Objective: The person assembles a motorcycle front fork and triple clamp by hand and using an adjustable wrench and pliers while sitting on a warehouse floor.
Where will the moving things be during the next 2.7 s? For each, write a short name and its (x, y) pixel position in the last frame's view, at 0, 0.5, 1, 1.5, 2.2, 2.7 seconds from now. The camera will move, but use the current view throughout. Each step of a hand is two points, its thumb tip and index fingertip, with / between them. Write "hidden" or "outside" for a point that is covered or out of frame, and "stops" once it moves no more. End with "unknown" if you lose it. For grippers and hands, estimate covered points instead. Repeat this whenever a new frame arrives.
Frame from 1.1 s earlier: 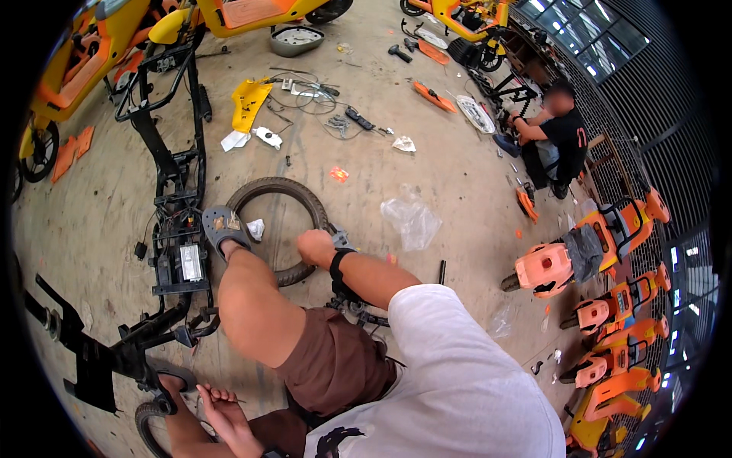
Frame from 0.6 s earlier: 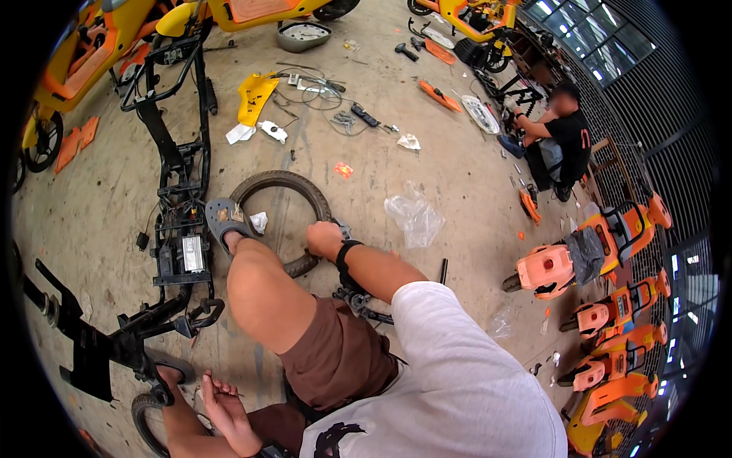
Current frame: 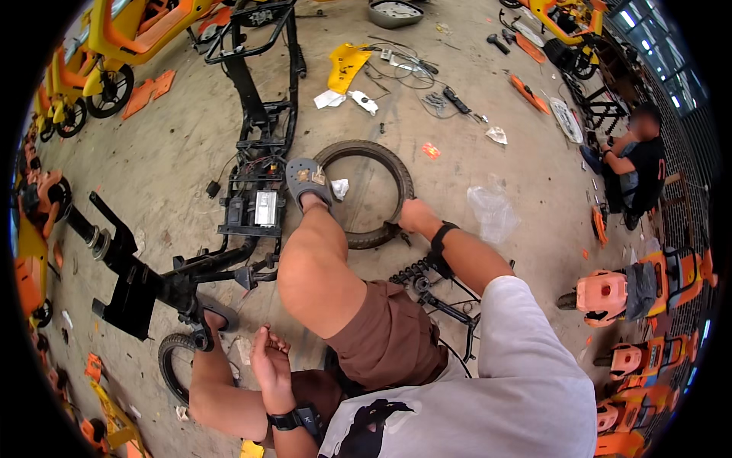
black-handled adjustable wrench: (399, 230) (401, 235) (430, 221) (459, 207) (508, 214) (391, 224)
left hand: (261, 329)/(266, 326) (265, 324)/(271, 322) (248, 336)/(252, 331) (248, 337)/(253, 332) (246, 339)/(251, 335) (248, 341)/(254, 339)
right hand: (404, 220)/(409, 217) (409, 224)/(414, 218) (406, 240)/(413, 239) (456, 199)/(448, 207) (504, 211)/(497, 217) (397, 242)/(402, 243)

